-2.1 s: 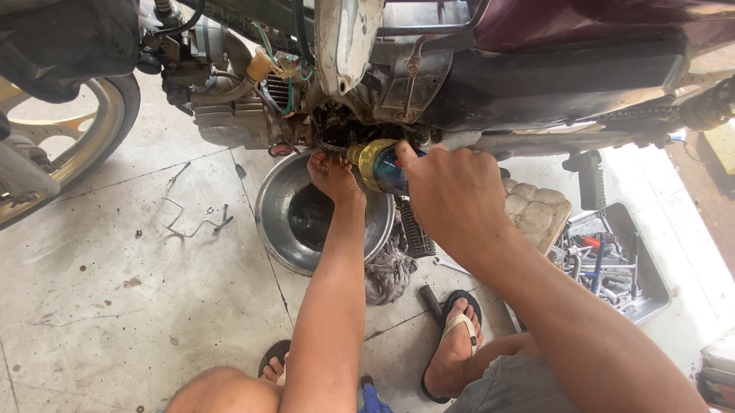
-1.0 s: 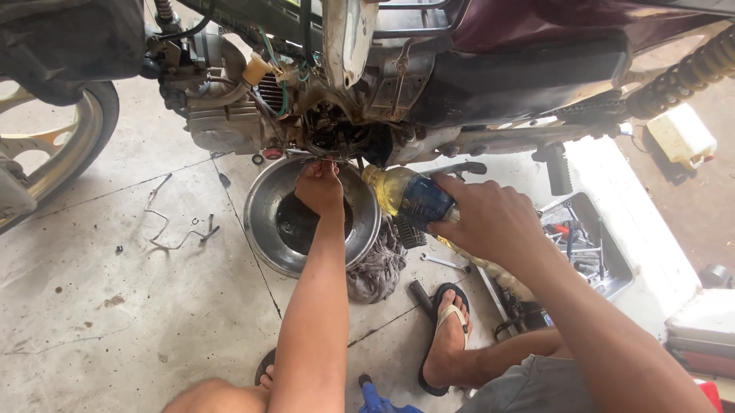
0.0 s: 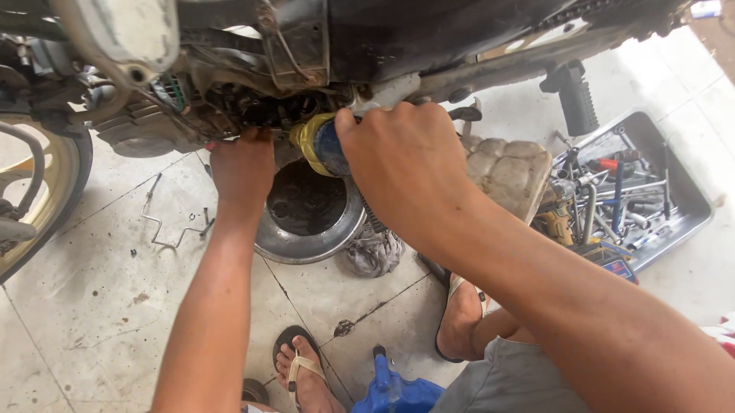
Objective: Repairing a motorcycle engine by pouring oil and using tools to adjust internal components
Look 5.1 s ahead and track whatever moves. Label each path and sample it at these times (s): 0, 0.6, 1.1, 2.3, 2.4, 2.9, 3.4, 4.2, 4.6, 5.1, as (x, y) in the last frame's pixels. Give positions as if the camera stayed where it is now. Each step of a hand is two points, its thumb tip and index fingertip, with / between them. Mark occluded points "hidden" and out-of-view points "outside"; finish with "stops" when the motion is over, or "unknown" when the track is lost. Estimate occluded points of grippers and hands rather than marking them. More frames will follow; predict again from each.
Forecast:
clear plastic bottle with blue label and yellow liquid: (419, 164) (427, 163) (426, 161) (408, 153) (410, 152) (384, 194) (235, 229) (215, 203) stops
left hand: (261, 142)/(261, 137) (256, 134)/(257, 138) (253, 142)/(247, 136) (270, 139)/(267, 142) (268, 136)/(266, 145) (296, 183)/(293, 145) (273, 229)/(198, 186) (255, 213)/(179, 176) (255, 213)/(183, 176) (257, 215)/(188, 175)
right hand: (373, 140)/(375, 138) (399, 153)/(385, 173) (383, 149)/(381, 152) (378, 148)/(359, 129) (376, 148)/(358, 127) (364, 202)/(366, 138) (298, 209)/(294, 193) (269, 161)/(289, 133) (272, 163)/(291, 130) (260, 157)/(280, 132)

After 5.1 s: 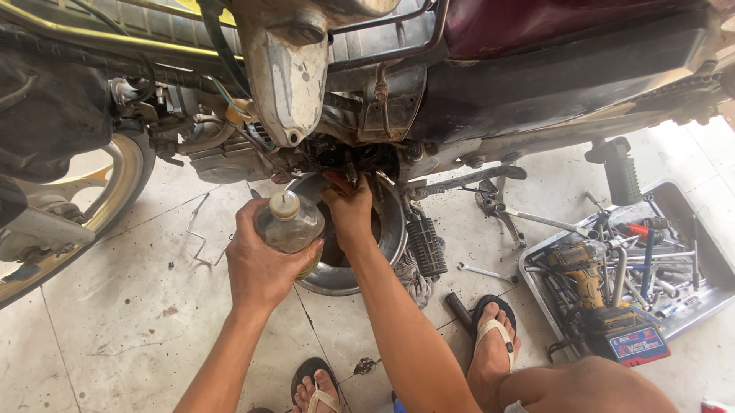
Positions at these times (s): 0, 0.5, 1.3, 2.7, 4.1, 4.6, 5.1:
clear plastic bottle with blue label and yellow liquid: (291, 232) (290, 231) (291, 230) (296, 225) (292, 228) (318, 227) (455, 279)
left hand: (323, 245)/(269, 203) (322, 246)/(268, 205) (323, 249)/(269, 205) (329, 242)/(275, 198) (323, 243)/(270, 200) (348, 239)/(305, 193) (339, 186)/(338, 175)
right hand: (322, 190)/(340, 168) (328, 192)/(349, 169) (334, 173)/(340, 187) (333, 175)/(342, 185) (336, 172)/(340, 193) (301, 291)/(343, 207) (418, 279)/(432, 220)

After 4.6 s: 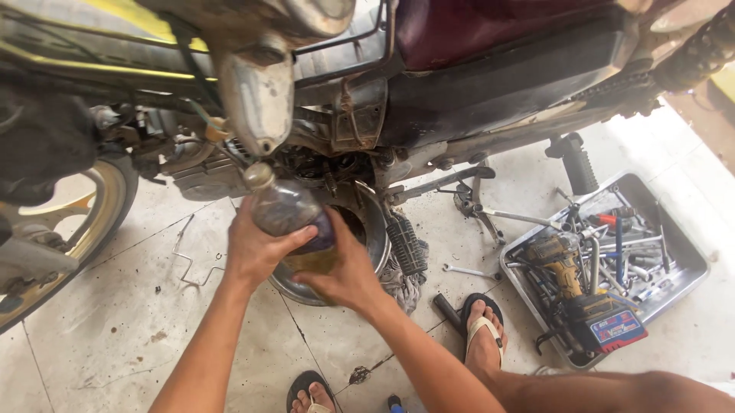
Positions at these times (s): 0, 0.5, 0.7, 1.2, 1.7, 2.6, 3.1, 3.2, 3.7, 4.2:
clear plastic bottle with blue label and yellow liquid: (296, 225) (425, 263) (416, 252) (439, 248) (444, 248) (440, 266) (439, 261) (437, 256) (436, 251) (436, 245)
left hand: (325, 234)/(284, 195) (317, 190)/(316, 180) (319, 171)/(316, 167) (311, 155)/(314, 156) (328, 158)/(330, 163) (338, 150)/(328, 167) (315, 201)/(319, 191) (317, 206)/(322, 198) (331, 208)/(333, 193) (324, 211)/(326, 204)
right hand: (282, 284)/(319, 206) (390, 265)/(400, 211) (380, 258)/(392, 194) (400, 252)/(413, 191) (407, 249)/(418, 195) (391, 242)/(424, 209) (386, 241)/(415, 202) (383, 239)/(408, 201) (387, 238)/(412, 196) (395, 242)/(404, 195)

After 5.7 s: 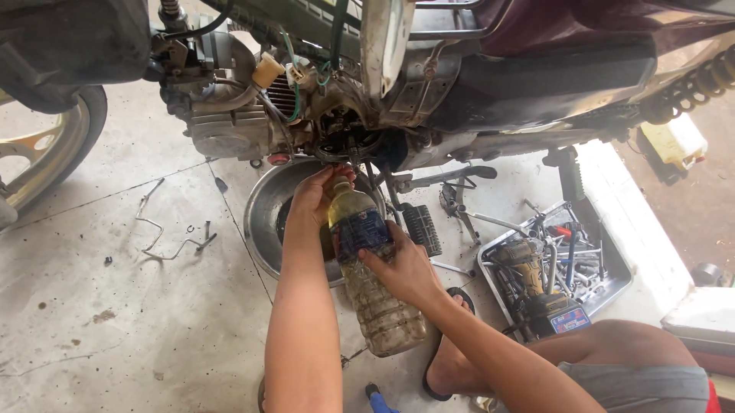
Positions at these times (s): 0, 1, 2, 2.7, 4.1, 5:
clear plastic bottle with blue label and yellow liquid: (373, 267) (375, 264) (388, 273) (387, 264) (396, 282) (384, 263)
left hand: (330, 166)/(338, 166) (335, 167)/(342, 164) (336, 172)/(333, 165) (339, 169)/(336, 164) (300, 168)/(331, 153) (316, 164)/(327, 154)
right hand: (363, 252)/(388, 226) (363, 250)/(388, 222) (376, 261)/(399, 229) (371, 250)/(393, 220) (382, 266)/(404, 235) (355, 254)/(386, 217)

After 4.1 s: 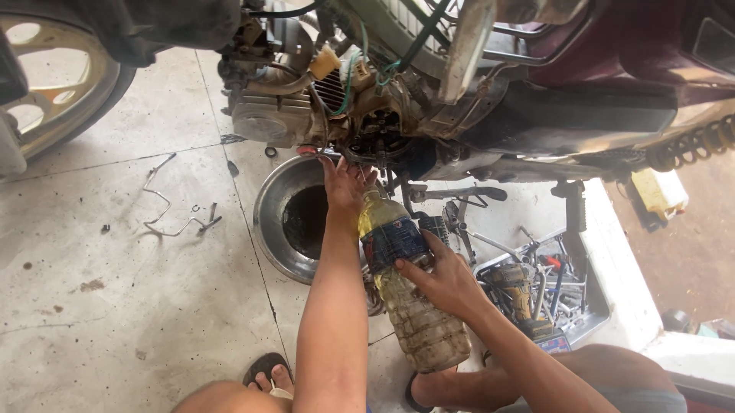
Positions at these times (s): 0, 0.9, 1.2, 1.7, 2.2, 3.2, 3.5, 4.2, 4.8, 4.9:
clear plastic bottle with blue label and yellow liquid: (407, 281) (401, 260) (400, 260) (404, 262) (399, 262) (395, 257) (400, 258) (401, 259) stops
left hand: (317, 158)/(350, 149) (333, 156)/(344, 149) (330, 152)/(345, 146) (322, 158)/(344, 148) (321, 159)/(336, 147) (339, 153)/(342, 147) (358, 167)/(346, 150) (334, 145)/(344, 142) (334, 147)/(340, 136) (336, 151)/(345, 143)
right hand: (398, 264)/(418, 237) (377, 247)/(406, 217) (374, 250)/(405, 218) (381, 250)/(411, 218) (376, 253)/(406, 219) (375, 246)/(402, 214) (379, 248)/(406, 217) (379, 249)/(405, 218) (385, 249)/(412, 214) (387, 248)/(413, 215)

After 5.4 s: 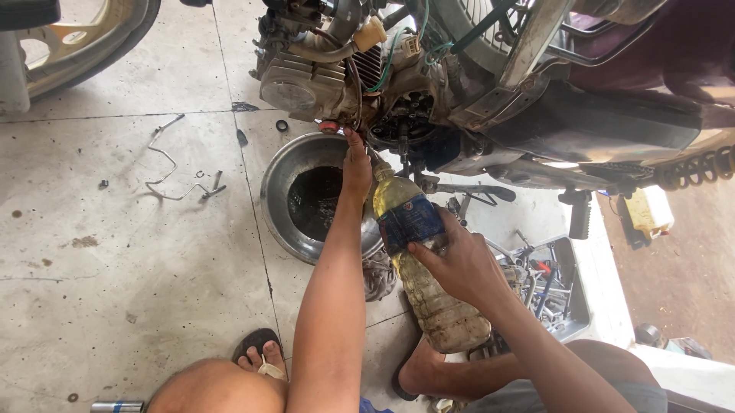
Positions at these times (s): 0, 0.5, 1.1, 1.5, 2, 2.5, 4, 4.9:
clear plastic bottle with blue label and yellow liquid: (426, 258) (438, 263) (446, 265) (441, 269) (441, 269) (442, 264) (436, 266) (434, 313)
left hand: (366, 143)/(360, 141) (339, 130)/(368, 136) (367, 153)/(360, 139) (357, 143)/(357, 142) (357, 146)/(358, 142) (358, 138)/(380, 134) (348, 140)/(362, 141) (356, 174)/(363, 183)
right hand: (410, 245)/(434, 213) (424, 248)/(442, 219) (430, 249)/(450, 224) (426, 252)/(446, 226) (424, 251)/(447, 228) (430, 247)/(452, 222) (423, 246)/(445, 226) (412, 298)/(421, 261)

